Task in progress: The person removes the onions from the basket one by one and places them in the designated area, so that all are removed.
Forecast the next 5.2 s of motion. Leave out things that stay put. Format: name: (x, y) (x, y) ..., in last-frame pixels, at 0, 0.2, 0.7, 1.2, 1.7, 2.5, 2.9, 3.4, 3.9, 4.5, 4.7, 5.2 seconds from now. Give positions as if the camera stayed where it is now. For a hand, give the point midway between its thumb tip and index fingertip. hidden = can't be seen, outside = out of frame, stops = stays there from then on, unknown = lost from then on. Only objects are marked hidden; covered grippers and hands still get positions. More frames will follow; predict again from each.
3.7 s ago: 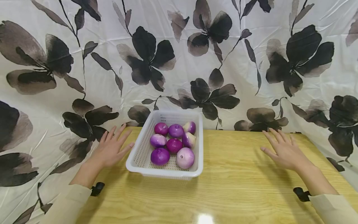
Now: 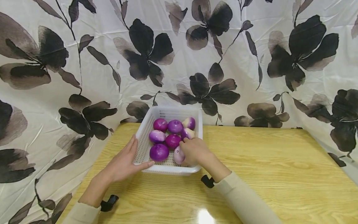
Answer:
pale lilac onion: (181, 155) (178, 153) (175, 147) (180, 140) (191, 137) (208, 131) (210, 128) (212, 128) (213, 130) (213, 130) (209, 129) (209, 129)
right hand: (176, 155) (173, 154) (170, 147) (175, 141) (186, 137) (201, 131) (204, 128) (207, 130) (207, 130) (209, 130) (215, 132) (220, 136)

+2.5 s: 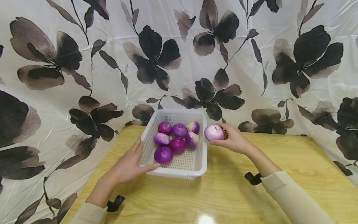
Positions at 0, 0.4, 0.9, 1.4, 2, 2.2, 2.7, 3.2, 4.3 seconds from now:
right hand: (206, 135) (209, 132) (211, 134) (212, 134) (213, 134) (219, 136) (224, 140) (223, 140) (205, 142)

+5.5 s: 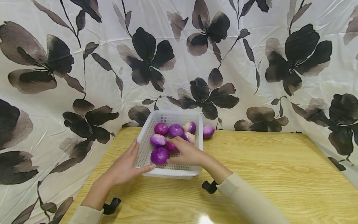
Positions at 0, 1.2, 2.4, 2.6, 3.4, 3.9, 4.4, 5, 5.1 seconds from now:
deep purple onion: (160, 156) (156, 157) (150, 162) (150, 162) (153, 153) (164, 145) (175, 143) (191, 141) (193, 142)
right hand: (163, 150) (151, 154) (147, 160) (148, 160) (148, 150) (158, 144) (170, 142) (184, 143) (187, 143)

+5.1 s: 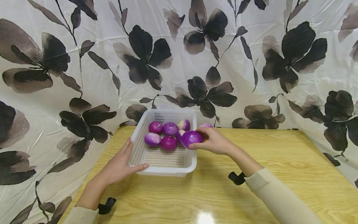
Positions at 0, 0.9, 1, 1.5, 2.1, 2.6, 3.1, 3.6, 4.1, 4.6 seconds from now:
deep purple onion: (192, 140) (211, 135) (213, 134) (222, 130) stops
right hand: (186, 142) (204, 134) (207, 134) (216, 130) (217, 131) (217, 130) (219, 132) (222, 131) (211, 134) (198, 139)

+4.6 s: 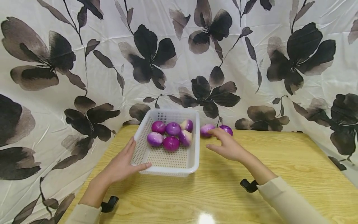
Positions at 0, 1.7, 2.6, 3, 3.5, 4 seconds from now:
magenta onion: (171, 144) (170, 143) (168, 148) (166, 152) stops
right hand: (201, 139) (165, 139) (162, 147) (160, 151) stops

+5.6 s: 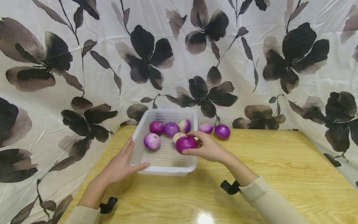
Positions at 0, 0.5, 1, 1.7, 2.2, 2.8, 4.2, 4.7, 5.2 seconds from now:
magenta onion: (186, 145) (198, 143) (215, 142) (234, 134) (240, 133) (241, 132) stops
right hand: (179, 144) (191, 142) (207, 140) (227, 132) (234, 131) (236, 129) (238, 131) (239, 132) (241, 134)

